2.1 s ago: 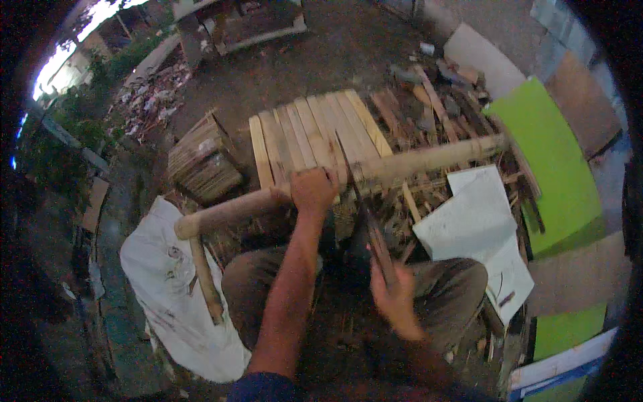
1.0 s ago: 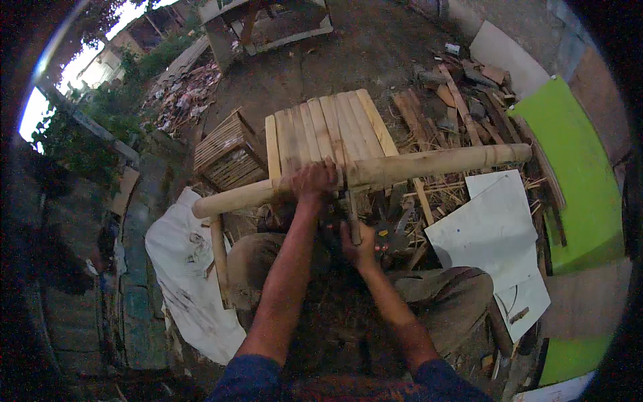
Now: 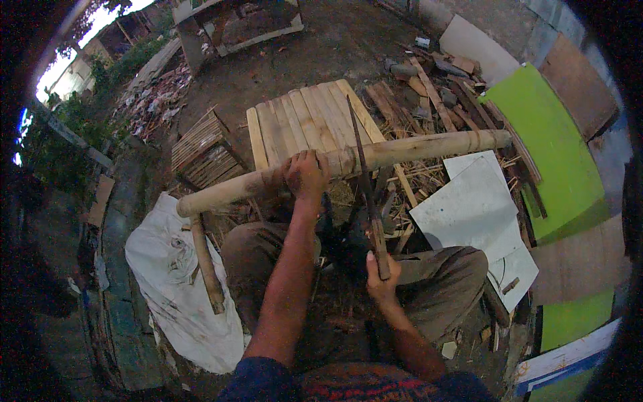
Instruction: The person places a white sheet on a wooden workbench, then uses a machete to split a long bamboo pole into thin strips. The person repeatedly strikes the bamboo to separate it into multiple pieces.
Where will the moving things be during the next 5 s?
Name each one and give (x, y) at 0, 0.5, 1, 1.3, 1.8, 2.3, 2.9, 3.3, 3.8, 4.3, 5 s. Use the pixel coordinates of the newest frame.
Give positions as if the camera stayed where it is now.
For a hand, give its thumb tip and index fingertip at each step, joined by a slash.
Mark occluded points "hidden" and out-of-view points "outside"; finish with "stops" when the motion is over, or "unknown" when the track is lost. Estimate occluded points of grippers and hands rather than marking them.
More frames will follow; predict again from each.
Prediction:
hand saw with wooden handle: (369, 196) (368, 201) (376, 183) (370, 180) (371, 185) (365, 193) (362, 189) (370, 218) (375, 218) (374, 226) (364, 194)
left hand: (319, 156)/(314, 154) (324, 133)/(314, 145) (327, 141)/(315, 154) (331, 144)/(318, 155) (331, 143)/(319, 150) (328, 149)/(321, 154) (333, 148)/(323, 158) (331, 147)/(321, 157) (332, 146)/(322, 155) (330, 147)/(320, 158) (330, 150)/(319, 158)
right hand: (369, 254)/(372, 265) (369, 262)/(373, 269) (376, 244)/(375, 230) (382, 236)/(381, 227) (380, 241)/(382, 231) (372, 246)/(377, 234) (371, 238)/(372, 235) (379, 273)/(381, 267) (388, 270)/(388, 267) (390, 287)/(391, 282) (374, 242)/(375, 237)

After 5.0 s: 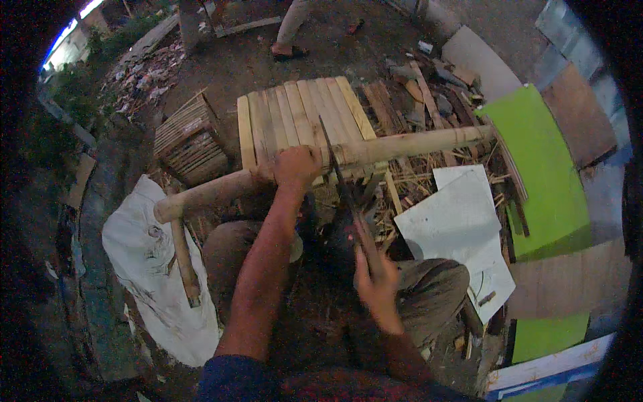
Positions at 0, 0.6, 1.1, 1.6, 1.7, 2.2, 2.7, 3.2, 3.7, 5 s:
hand saw with wooden handle: (350, 201) (343, 169) (335, 152) (341, 161) (339, 159) (344, 194) (340, 165) (339, 151) (337, 149) (340, 184)
left hand: (316, 149)/(304, 156) (321, 144)/(308, 155) (321, 142)/(306, 154) (324, 152)/(312, 150) (322, 150)/(310, 153) (316, 139)/(307, 150) (320, 143)/(308, 152) (324, 146)/(311, 153) (320, 141)/(307, 150) (315, 135)/(302, 145)
right hand: (356, 253)/(357, 247) (354, 211)/(356, 210) (347, 193)/(342, 203) (349, 212)/(344, 219) (345, 210)/(340, 217) (357, 246)/(351, 257) (351, 214)/(348, 224) (352, 190)/(349, 197) (354, 187)/(350, 198) (353, 231)/(345, 240)

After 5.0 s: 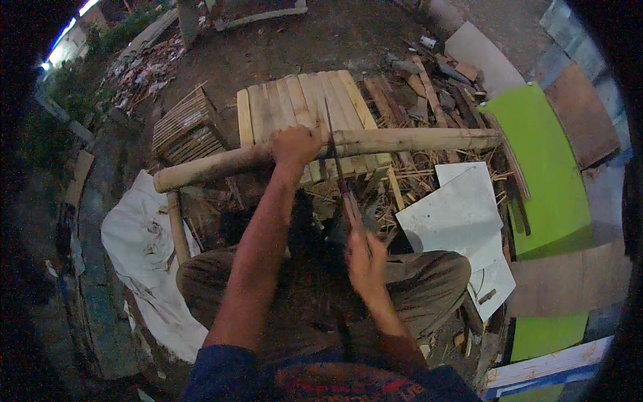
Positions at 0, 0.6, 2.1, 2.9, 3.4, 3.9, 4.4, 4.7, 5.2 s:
long bamboo pole: (328, 145) (327, 152) (332, 163) (331, 152) (332, 153) (324, 154) (325, 153) (326, 158) (325, 152)
hand saw with wooden handle: (343, 183) (339, 160) (372, 201) (341, 191) (352, 200) (348, 202) (335, 144) (342, 173) (339, 146)
left hand: (315, 131)/(302, 141) (324, 143)/(311, 149) (319, 158)/(312, 151) (312, 140)/(303, 150) (319, 142)/(308, 148) stops
right hand: (356, 232)/(347, 241) (340, 197)/(339, 200) (364, 265)/(362, 270) (346, 244)/(347, 248) (352, 260)/(352, 267) (348, 262)/(347, 265) (339, 185)/(340, 193) (343, 222)/(344, 230) (342, 190)/(343, 196)

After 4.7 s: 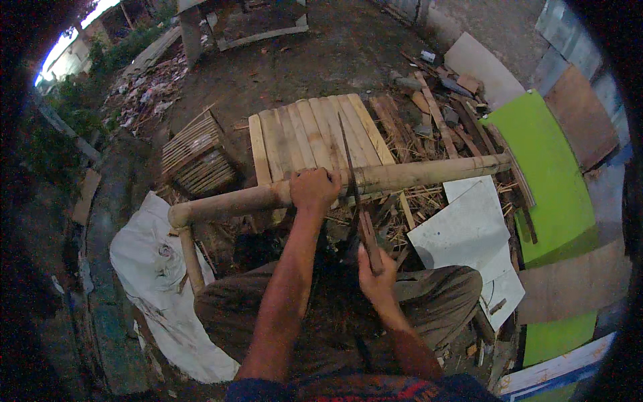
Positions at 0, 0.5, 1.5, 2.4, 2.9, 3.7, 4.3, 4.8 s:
long bamboo pole: (340, 183) (339, 177) (332, 180) (339, 180) (348, 187) (342, 176) (358, 177) (349, 177)
hand saw with wooden handle: (359, 199) (354, 173) (374, 238) (354, 187) (364, 191) (351, 178) (357, 183) (356, 177)
right hand: (362, 247)/(362, 254) (359, 215)/(360, 221) (384, 296)/(384, 298) (358, 231)/(358, 234) (363, 239)/(365, 243) (360, 219)/(359, 227) (357, 230)/(357, 231) (358, 214)/(358, 218)

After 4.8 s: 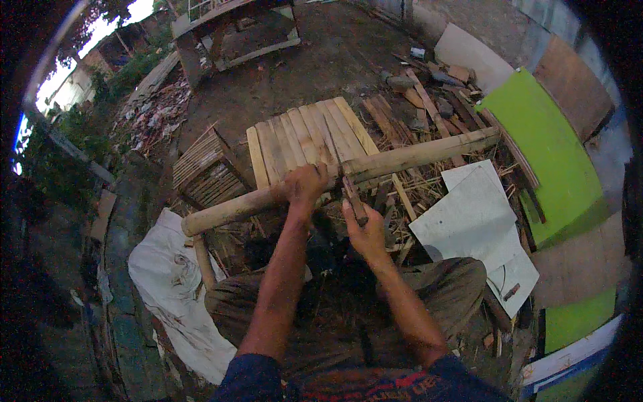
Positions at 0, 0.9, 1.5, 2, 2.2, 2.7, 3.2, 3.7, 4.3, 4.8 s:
hand saw with wooden handle: (342, 171) (347, 184) (357, 206) (362, 220) (353, 197) (360, 198) (379, 221) (359, 194) (369, 230) (372, 231)
left hand: (321, 163)/(313, 174) (328, 161)/(317, 172) (321, 143)/(314, 150) (322, 147)/(316, 160) (326, 153)/(318, 163) (327, 154)/(318, 165) (325, 156)/(318, 165) (329, 156)/(318, 166) (330, 158)/(318, 169) (329, 153)/(320, 166)
right hand: (346, 205)/(349, 209) (343, 218)/(346, 222) (360, 261)/(361, 269) (369, 279)/(370, 288) (359, 239)/(360, 246) (370, 247)/(370, 254) (388, 276)/(391, 287) (366, 244)/(369, 253) (378, 291)/(380, 294) (380, 298)/(383, 301)

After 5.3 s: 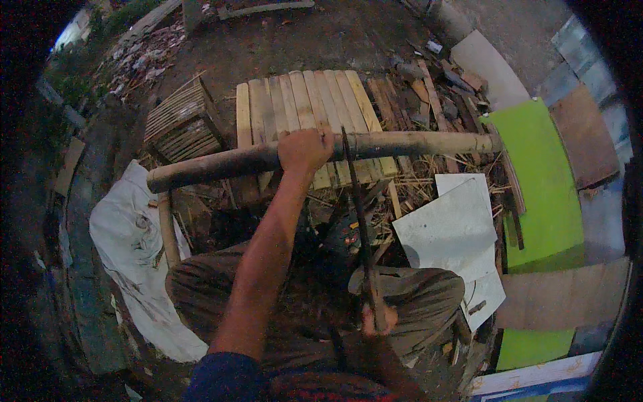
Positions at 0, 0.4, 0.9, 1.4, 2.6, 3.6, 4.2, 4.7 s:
long bamboo pole: (325, 148) (326, 149) (326, 142) (330, 142) (330, 151) (322, 144) (327, 148) (335, 161)
hand saw with wooden handle: (363, 229) (357, 220) (352, 209) (348, 208) (362, 236) (361, 239) (369, 210) (384, 231)
left hand: (326, 131)/(311, 142) (324, 131)/(309, 143) (316, 123)/(300, 135) (315, 127)/(302, 138) (323, 133)/(308, 143) (313, 129)/(299, 140) (316, 140)/(309, 138) (327, 176)/(318, 153)
right hand: (368, 303)/(369, 297) (361, 295)/(361, 290) (358, 283)/(357, 283) (349, 279)/(352, 278) (360, 301)/(363, 300) (370, 310)/(371, 306) (365, 275)/(365, 272) (375, 301)/(378, 304)

